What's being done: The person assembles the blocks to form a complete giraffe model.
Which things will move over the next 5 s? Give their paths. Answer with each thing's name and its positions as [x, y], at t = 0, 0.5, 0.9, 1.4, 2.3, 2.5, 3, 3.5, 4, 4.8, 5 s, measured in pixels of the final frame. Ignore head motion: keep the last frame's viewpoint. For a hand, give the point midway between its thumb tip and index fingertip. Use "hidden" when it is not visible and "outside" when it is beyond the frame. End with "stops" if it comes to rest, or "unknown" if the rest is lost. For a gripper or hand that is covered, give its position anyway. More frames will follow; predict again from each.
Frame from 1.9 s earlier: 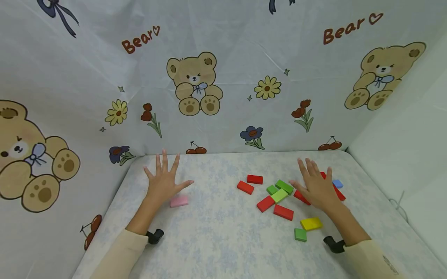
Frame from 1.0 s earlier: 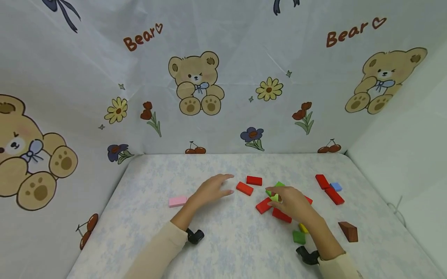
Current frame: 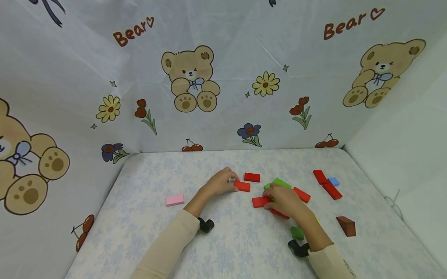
red rectangular block: [242, 186] [234, 192] [224, 197] [214, 206] [211, 211] stops
red rectangular block: [261, 202] [256, 201] [248, 202] [235, 217] [223, 226] [218, 225] [218, 225] [214, 223] stops
left hand: [242, 187] [233, 193] [222, 199] [212, 208] [211, 213] stops
right hand: [267, 205] [262, 205] [255, 208] [241, 220] [229, 230] [225, 230] [231, 231] [227, 231] [223, 232] [224, 233] [228, 222]

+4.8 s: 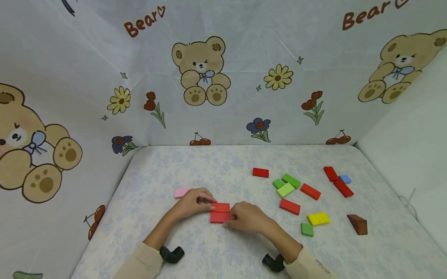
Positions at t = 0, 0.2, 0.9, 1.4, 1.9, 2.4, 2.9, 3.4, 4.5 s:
dark red rectangular block: [261, 172] [261, 172] [261, 172] [261, 172] [260, 173] [261, 173] [258, 174] [250, 183] [240, 207]
right hand: [233, 228] [237, 218] [256, 177] [270, 164] [271, 172] [270, 176] [269, 177] [261, 188] [250, 211]

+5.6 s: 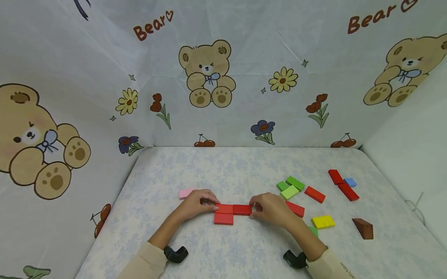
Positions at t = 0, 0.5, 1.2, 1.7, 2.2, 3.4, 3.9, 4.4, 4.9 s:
red rectangular block: [315, 195] [315, 195] [315, 195] [315, 195] [315, 194] [285, 183] [267, 193] [249, 212] [245, 220]
right hand: [252, 214] [258, 209] [302, 186] [320, 194] [321, 199] [293, 187] [274, 198] [255, 216] [251, 224]

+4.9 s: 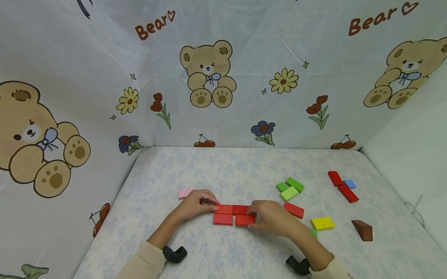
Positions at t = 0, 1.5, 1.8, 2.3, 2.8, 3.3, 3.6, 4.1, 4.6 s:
red rectangular block: [294, 210] [294, 210] [294, 210] [294, 210] [294, 210] [294, 210] [293, 210] [286, 208] [262, 225]
right hand: [251, 224] [255, 230] [254, 230] [257, 215] [286, 187] [299, 203] [299, 214] [293, 213] [268, 230]

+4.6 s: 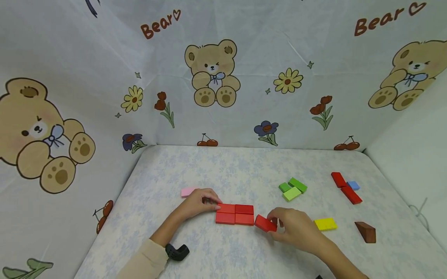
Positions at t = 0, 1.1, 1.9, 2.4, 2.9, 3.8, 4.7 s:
red rectangular block: [265, 225] [231, 239] [226, 239] [222, 238] [219, 235] stops
right hand: [271, 230] [237, 246] [239, 252] [232, 254] [229, 251] [226, 249] [269, 193]

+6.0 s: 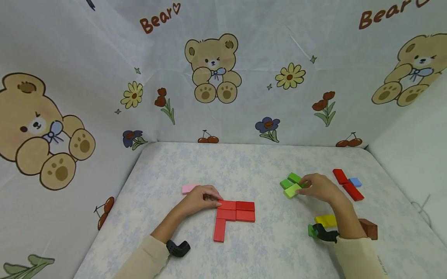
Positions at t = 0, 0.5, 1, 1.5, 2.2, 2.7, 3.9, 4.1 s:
light green rectangular block: [293, 191] [292, 191] [292, 191] [286, 187] [273, 194] [261, 212] [255, 237] [255, 237]
right hand: [302, 190] [296, 194] [298, 197] [291, 193] [278, 198] [267, 217] [263, 242] [263, 244]

